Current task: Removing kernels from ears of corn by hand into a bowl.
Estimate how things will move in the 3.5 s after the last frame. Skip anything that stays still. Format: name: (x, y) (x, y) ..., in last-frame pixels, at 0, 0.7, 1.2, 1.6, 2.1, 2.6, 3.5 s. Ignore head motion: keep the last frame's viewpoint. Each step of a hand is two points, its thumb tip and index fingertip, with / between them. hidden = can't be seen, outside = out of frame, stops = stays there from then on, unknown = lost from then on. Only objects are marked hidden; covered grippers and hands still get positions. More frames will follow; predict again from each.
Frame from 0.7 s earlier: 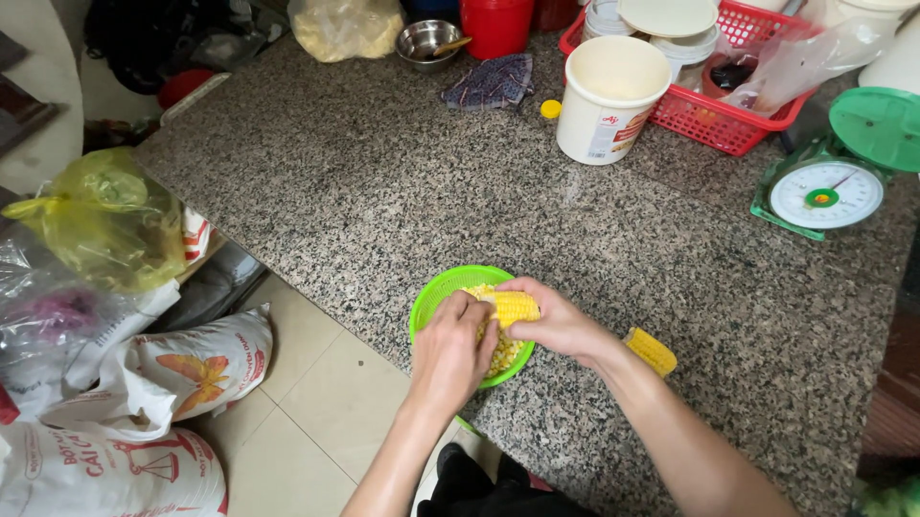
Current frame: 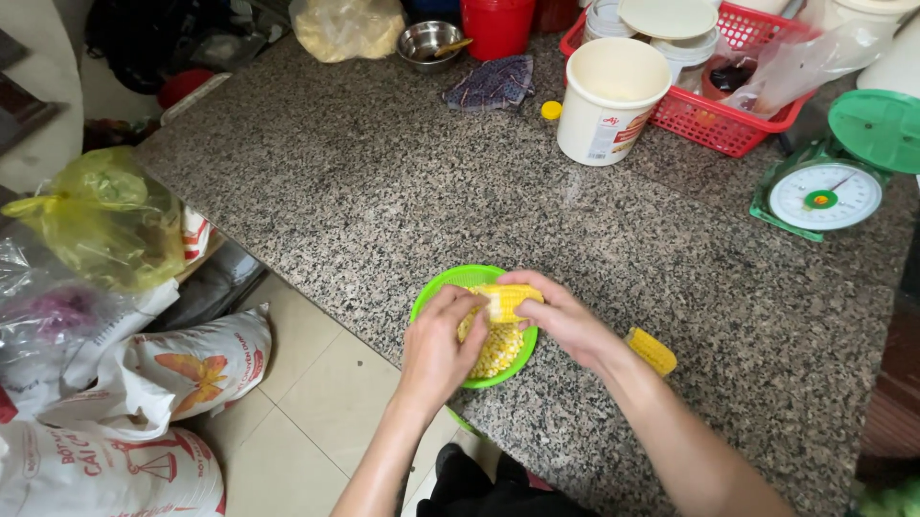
partly shelled yellow corn cob piece: (513, 303) (509, 305) (514, 290) (510, 304) (505, 304) (501, 292) (464, 297)
left hand: (483, 318)/(484, 305) (492, 314)/(487, 301) (481, 321)/(476, 311) (493, 308)/(488, 292) (483, 314)/(480, 311) (475, 310)/(465, 302) (438, 300)/(438, 287)
right hand: (519, 312)/(500, 283) (509, 317)/(491, 288) (518, 306)/(504, 268) (511, 321)/(493, 284) (508, 311)/(490, 285) (510, 289)/(497, 275) (475, 287)/(463, 283)

